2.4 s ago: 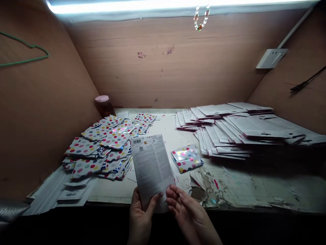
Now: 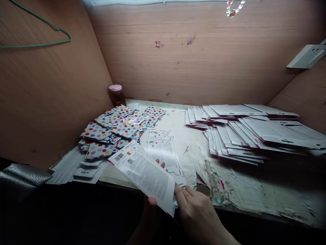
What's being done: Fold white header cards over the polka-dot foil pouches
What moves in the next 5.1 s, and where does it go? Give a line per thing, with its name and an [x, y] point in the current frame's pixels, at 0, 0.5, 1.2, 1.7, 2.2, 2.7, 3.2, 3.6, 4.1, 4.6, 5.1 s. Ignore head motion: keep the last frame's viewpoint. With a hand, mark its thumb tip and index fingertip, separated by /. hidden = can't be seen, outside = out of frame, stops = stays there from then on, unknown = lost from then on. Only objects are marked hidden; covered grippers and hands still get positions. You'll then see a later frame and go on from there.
white printed card sleeve: hidden hidden [161, 174] [172, 170] [172, 170] [171, 170] [172, 171] [173, 168] [173, 167] [258, 136] [304, 131]
polka-dot foil pouch: [176, 200] [168, 213] hidden hidden hidden hidden hidden hidden hidden hidden hidden
right hand: [183, 198]/[172, 186] [172, 222]/[159, 196] [172, 212]/[164, 187] [190, 179]/[185, 175] [184, 175]/[183, 178] [186, 176]/[185, 178] [187, 197]/[187, 202] [186, 195]/[182, 195] [184, 194]/[178, 186] [274, 165]/[264, 147] [289, 145]/[285, 133]

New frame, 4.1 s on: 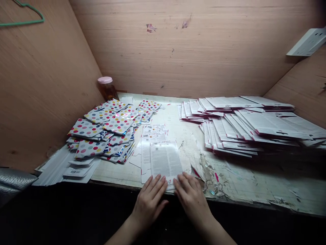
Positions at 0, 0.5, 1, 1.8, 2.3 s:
white printed card sleeve: [167, 164] [254, 129] [299, 123] [279, 124] [279, 124]
white printed card sleeve: [146, 160] [146, 160] [146, 160] [160, 157] [161, 159]
left hand: [161, 196]/[168, 184] [150, 159]/[135, 146] [147, 154]/[134, 148] [156, 157]/[146, 150] [151, 154]/[145, 151]
right hand: [179, 189]/[173, 181] [267, 158]/[259, 140] [283, 137]/[279, 124] [175, 185]/[170, 182] [179, 187]/[173, 182]

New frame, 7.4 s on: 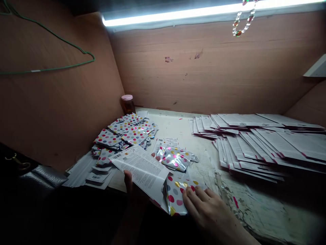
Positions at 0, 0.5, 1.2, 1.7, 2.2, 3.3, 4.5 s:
white printed card sleeve: [143, 174] [162, 179] [183, 185] [179, 190] [182, 190] [181, 185] [310, 143]
polka-dot foil pouch: [181, 194] [192, 196] hidden hidden hidden hidden hidden
left hand: [148, 162]/[152, 156] [148, 169]/[166, 162] [176, 183]/[171, 172] [183, 195]/[178, 184] [183, 212]/[181, 199] [182, 219]/[188, 216] [158, 176]/[146, 167]
right hand: [193, 206]/[183, 196] [195, 210]/[185, 194] [226, 233]/[214, 213] [208, 209]/[204, 204] [200, 203]/[197, 202] [200, 216]/[194, 215] outside/[322, 146]

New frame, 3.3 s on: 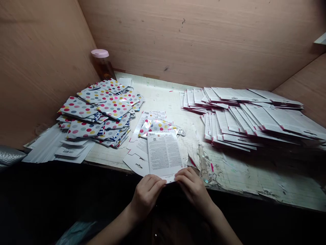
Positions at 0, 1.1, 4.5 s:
white printed card sleeve: [165, 157] [297, 116] hidden
white printed card sleeve: hidden [145, 151] [154, 173]
left hand: [162, 184]/[168, 182] [142, 149]/[130, 140] [140, 163]/[159, 153]
right hand: [180, 181]/[175, 181] [318, 123]/[305, 119] [153, 189]/[144, 176]

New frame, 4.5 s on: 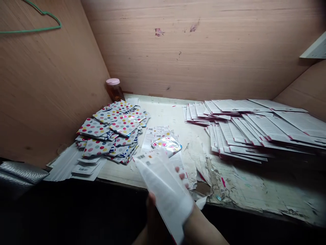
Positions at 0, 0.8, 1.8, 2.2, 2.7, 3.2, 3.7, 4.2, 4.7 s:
white printed card sleeve: [164, 191] [167, 165] [163, 163] [163, 163] [163, 166] [157, 162] [158, 164] [313, 120] [298, 123]
left hand: [151, 179]/[168, 168] [173, 192]/[167, 169] [172, 188]/[169, 166] [172, 188]/[169, 166] [165, 203]/[167, 193] [155, 183]/[156, 178] [146, 207]/[160, 197] [161, 166]/[147, 154] [160, 162]/[149, 152]
right hand: [165, 207]/[155, 193] [189, 179]/[184, 178] [179, 169]/[176, 170] [177, 168]/[176, 171] [209, 193]/[201, 188] [172, 177]/[173, 178] [165, 194]/[159, 178] outside/[315, 126] [183, 176]/[177, 166]

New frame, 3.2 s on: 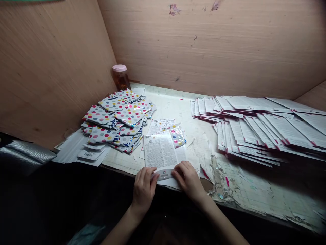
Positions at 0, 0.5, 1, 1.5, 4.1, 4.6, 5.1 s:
white printed card sleeve: [160, 155] [162, 157] outside outside hidden hidden hidden
polka-dot foil pouch: [177, 137] [177, 137] [177, 137] [177, 137] [185, 169] [189, 179] hidden
white printed card sleeve: hidden hidden [172, 161] [172, 161] hidden hidden [163, 164]
left hand: [157, 174]/[158, 171] [147, 197]/[162, 190] [164, 159]/[150, 146] [163, 155]/[152, 144] unknown
right hand: [174, 170]/[175, 172] [167, 187]/[162, 171] outside [186, 171]/[180, 160] [193, 165]/[181, 154] [174, 191]/[161, 177] unknown

